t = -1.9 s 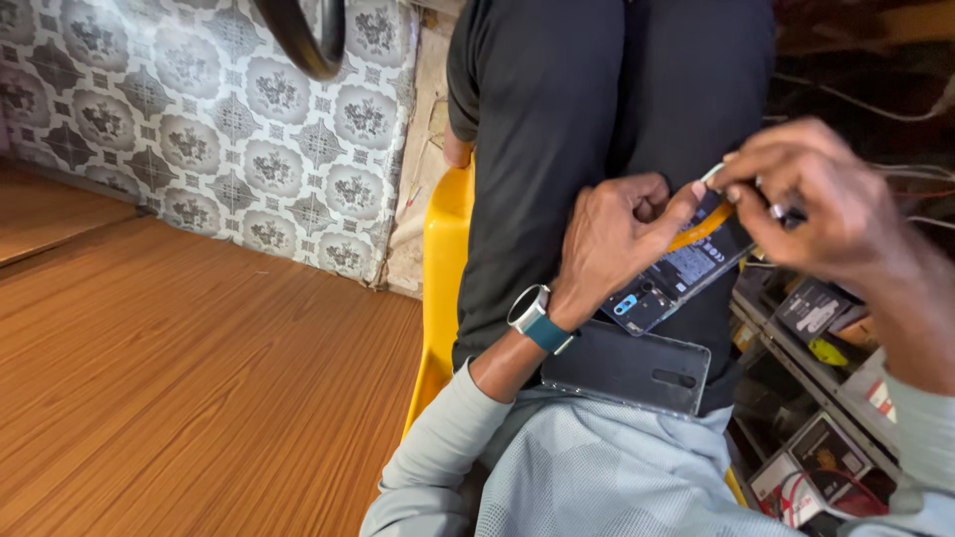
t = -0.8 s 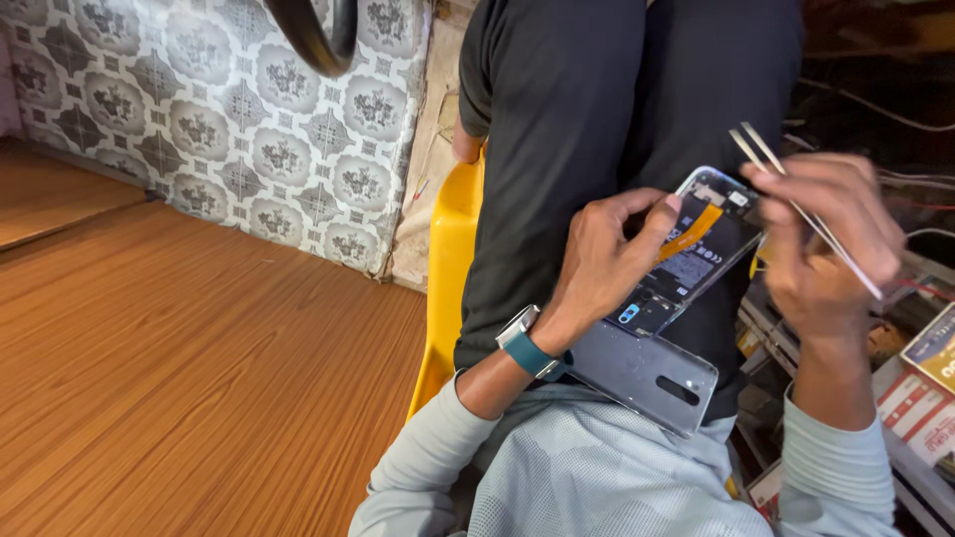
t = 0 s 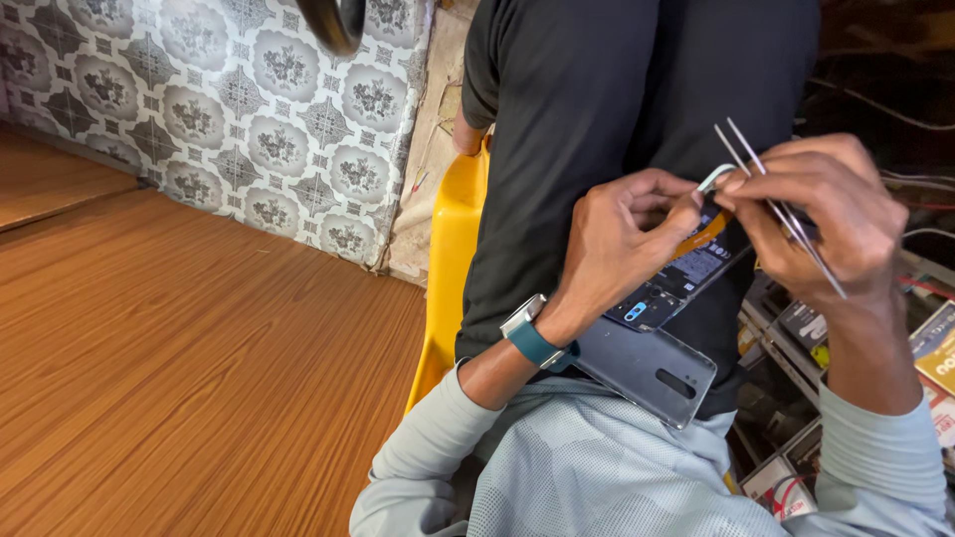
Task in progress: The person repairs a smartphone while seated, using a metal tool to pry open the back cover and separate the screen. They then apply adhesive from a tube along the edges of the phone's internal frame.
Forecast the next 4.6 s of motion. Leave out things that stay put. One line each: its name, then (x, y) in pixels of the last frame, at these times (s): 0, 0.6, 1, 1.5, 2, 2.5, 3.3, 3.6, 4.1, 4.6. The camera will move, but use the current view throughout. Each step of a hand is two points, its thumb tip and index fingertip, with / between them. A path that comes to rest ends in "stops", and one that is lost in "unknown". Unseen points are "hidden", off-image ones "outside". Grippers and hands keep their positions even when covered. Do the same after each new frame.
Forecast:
metal tweezers: (780, 207) (753, 233) (769, 234) (810, 286) (795, 214) (804, 211) (806, 244) (796, 218) (710, 243) (741, 235)
left hand: (698, 203)/(700, 190) (689, 194)/(687, 188) (690, 206)/(694, 189) (679, 192)/(678, 184) (671, 192)/(666, 192) (680, 191)/(675, 193) (684, 186)/(682, 187) (680, 184)/(683, 178) (693, 185)/(701, 175) (697, 188)/(702, 173)
right hand: (717, 186)/(740, 184) (712, 196)/(717, 213) (726, 197)/(740, 206) (760, 244)/(768, 229) (756, 192)/(776, 182) (757, 189)/(792, 186) (772, 218)/(810, 221) (761, 200)/(766, 186) (723, 191)/(721, 184) (728, 185)/(736, 177)

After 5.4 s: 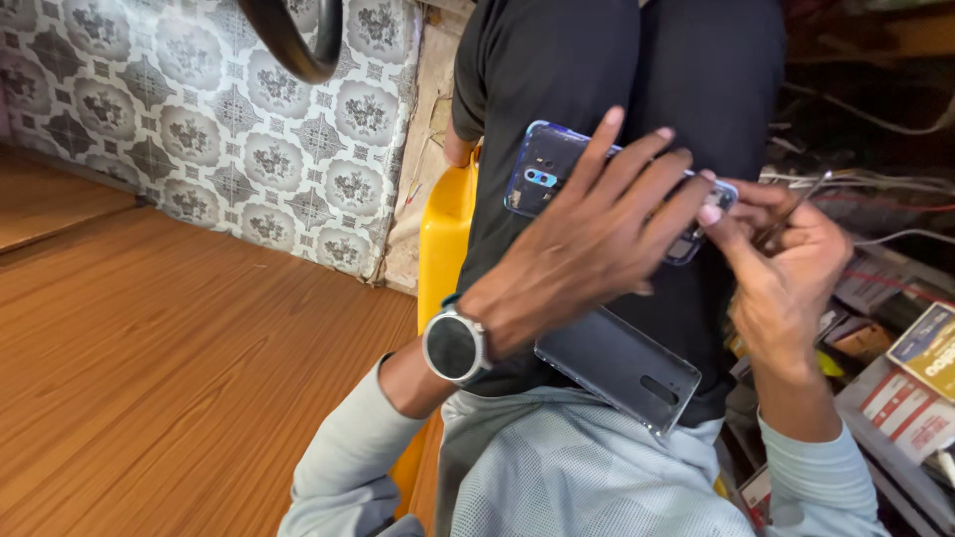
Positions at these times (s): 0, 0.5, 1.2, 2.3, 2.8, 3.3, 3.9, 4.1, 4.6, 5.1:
metal tweezers: (794, 206) (812, 157) (843, 218) hidden (757, 193) (746, 208) (729, 231) (692, 247) (875, 262) (770, 260)
left hand: (653, 256)/(702, 169) (638, 234)/(693, 168) (643, 241)/(702, 173) (642, 221)/(683, 169) (642, 220)/(679, 166) (635, 224)/(682, 172) (640, 227)/(691, 170) (639, 221)/(689, 169) (628, 231)/(693, 171) (640, 239)/(682, 173)
right hand: (710, 210)/(727, 189) (786, 180)/(788, 146) (794, 196)/(818, 193) (789, 228)/(791, 214) (716, 175)/(735, 174) (720, 188)/(727, 181) (719, 199)/(728, 183) (723, 199)/(714, 187) (801, 206)/(791, 203) (732, 221)/(760, 228)

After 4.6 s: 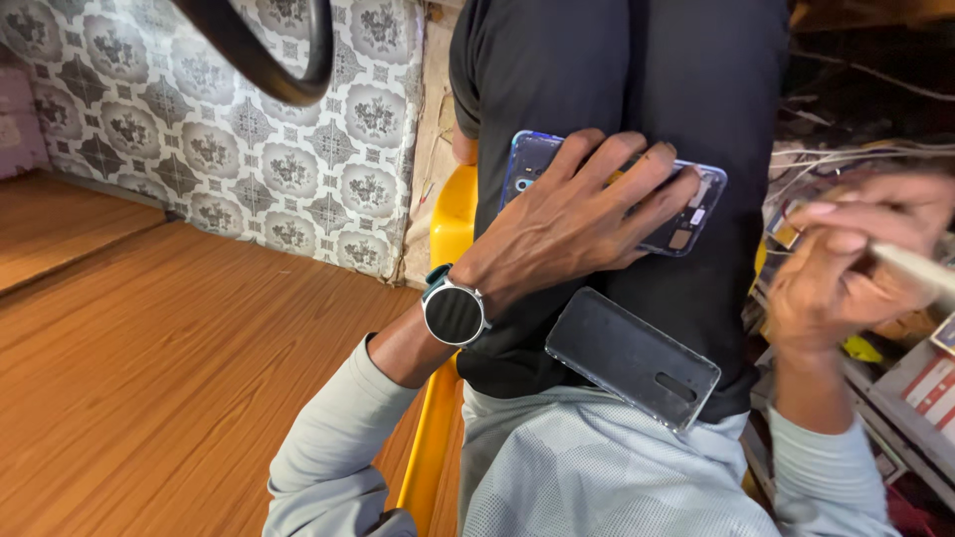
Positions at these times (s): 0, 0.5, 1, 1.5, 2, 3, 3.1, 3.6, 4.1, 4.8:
opened smartphone with orange ribbon cable: (615, 194) (610, 201) (608, 201) (604, 201) (600, 202) (596, 204) (595, 204) stops
metal tweezers: (895, 257) (783, 257) (684, 278) (788, 260) (768, 168) (748, 127) (741, 121) (736, 128) (708, 128) (730, 132)
left hand: (634, 231)/(695, 170) (647, 239)/(684, 172) (649, 229)/(680, 167) (642, 229)/(678, 168) (637, 216)/(672, 168) (634, 219)/(668, 173) stops
right hand: (815, 199)/(804, 197) (741, 217)/(771, 223) (683, 235)/(683, 243) (748, 233)/(783, 227) (707, 183)/(715, 160) (707, 180)/(713, 172) (701, 178)/(709, 171) (696, 184)/(705, 177) (694, 185)/(709, 180) (703, 186)/(708, 179)

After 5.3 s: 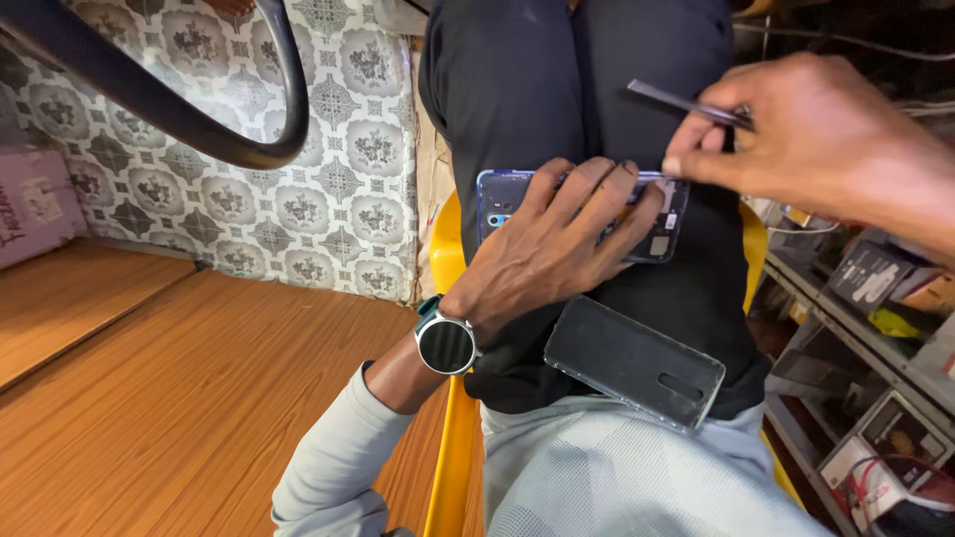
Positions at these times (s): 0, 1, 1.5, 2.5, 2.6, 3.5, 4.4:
opened smartphone with orange ribbon cable: (583, 216) (631, 253) (629, 262) (640, 261) (640, 262) (659, 249) (655, 257)
metal tweezers: (691, 106) (684, 248) (676, 265) (685, 278) (686, 280) (850, 207) (664, 282)
left hand: (622, 233)/(647, 185) (657, 198)/(653, 189) (654, 196)/(654, 193) (669, 196)/(653, 199) (669, 195)/(654, 196) (658, 209)/(662, 176) (633, 192)/(646, 172)
right hand: (698, 150)/(719, 140) (709, 196)/(689, 183) (708, 208)/(681, 193) (720, 219)/(690, 203) (728, 220)/(691, 204) (887, 205)/(849, 195) (690, 212)/(656, 203)

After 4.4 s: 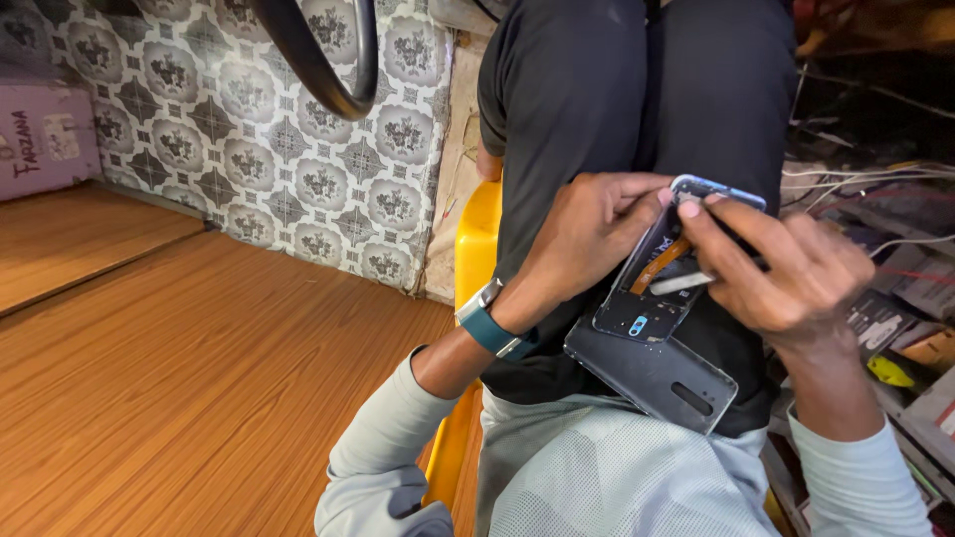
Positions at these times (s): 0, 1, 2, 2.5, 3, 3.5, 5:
metal tweezers: (686, 280) (678, 280) (685, 284) (691, 285) (702, 271) (669, 278) (767, 284)
left hand: (666, 195)/(678, 179) (663, 200)/(685, 193) (671, 212)/(685, 191) stops
right hand: (719, 218)/(689, 204) (700, 220)/(681, 209) (704, 220)/(693, 207) (701, 222)/(690, 212) (703, 233)/(701, 212) (706, 236)/(690, 218) (722, 240)/(735, 240)

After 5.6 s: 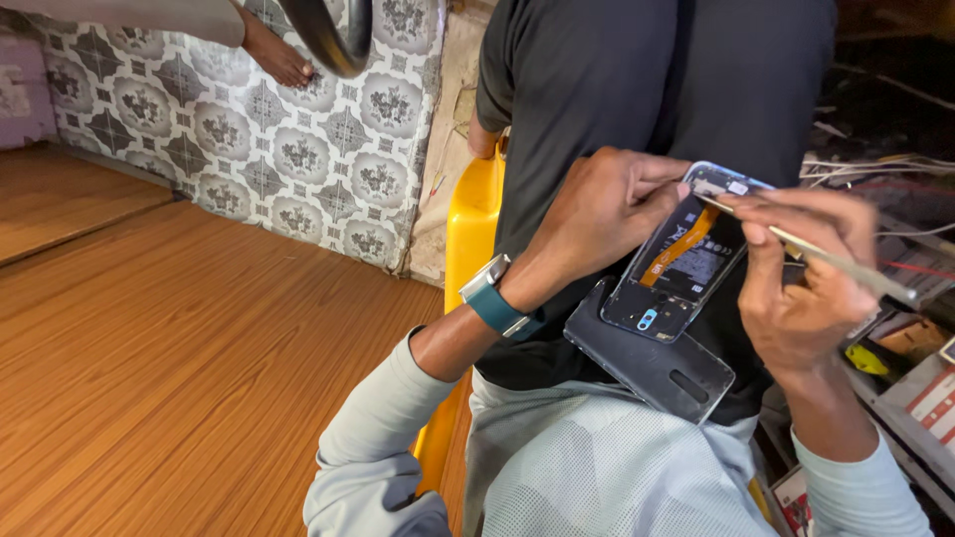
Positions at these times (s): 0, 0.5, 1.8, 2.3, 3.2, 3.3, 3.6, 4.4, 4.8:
opened smartphone with orange ribbon cable: (691, 252) (690, 249) (691, 251) (693, 250) (695, 191) (686, 169) (701, 217) stops
metal tweezers: (809, 249) (810, 256) (780, 261) (893, 255) hidden hidden hidden hidden hidden
teal and white adhesive tube: hidden hidden hidden hidden hidden hidden hidden (690, 384) (625, 327)
black adhesive tube cap: hidden hidden hidden hidden hidden hidden outside (795, 366) hidden
left hand: (683, 189)/(700, 162) (680, 185)/(694, 160) (684, 185)/(698, 167) (675, 179)/(689, 173) (735, 155)/(783, 115) (705, 139)/(770, 98) (823, 248)/outside (690, 427)/(680, 373) (652, 369)/(661, 281)
right hand: (752, 207)/(756, 206) (760, 208)/(763, 213) (736, 220)/(744, 221) (900, 243)/(908, 207) unknown

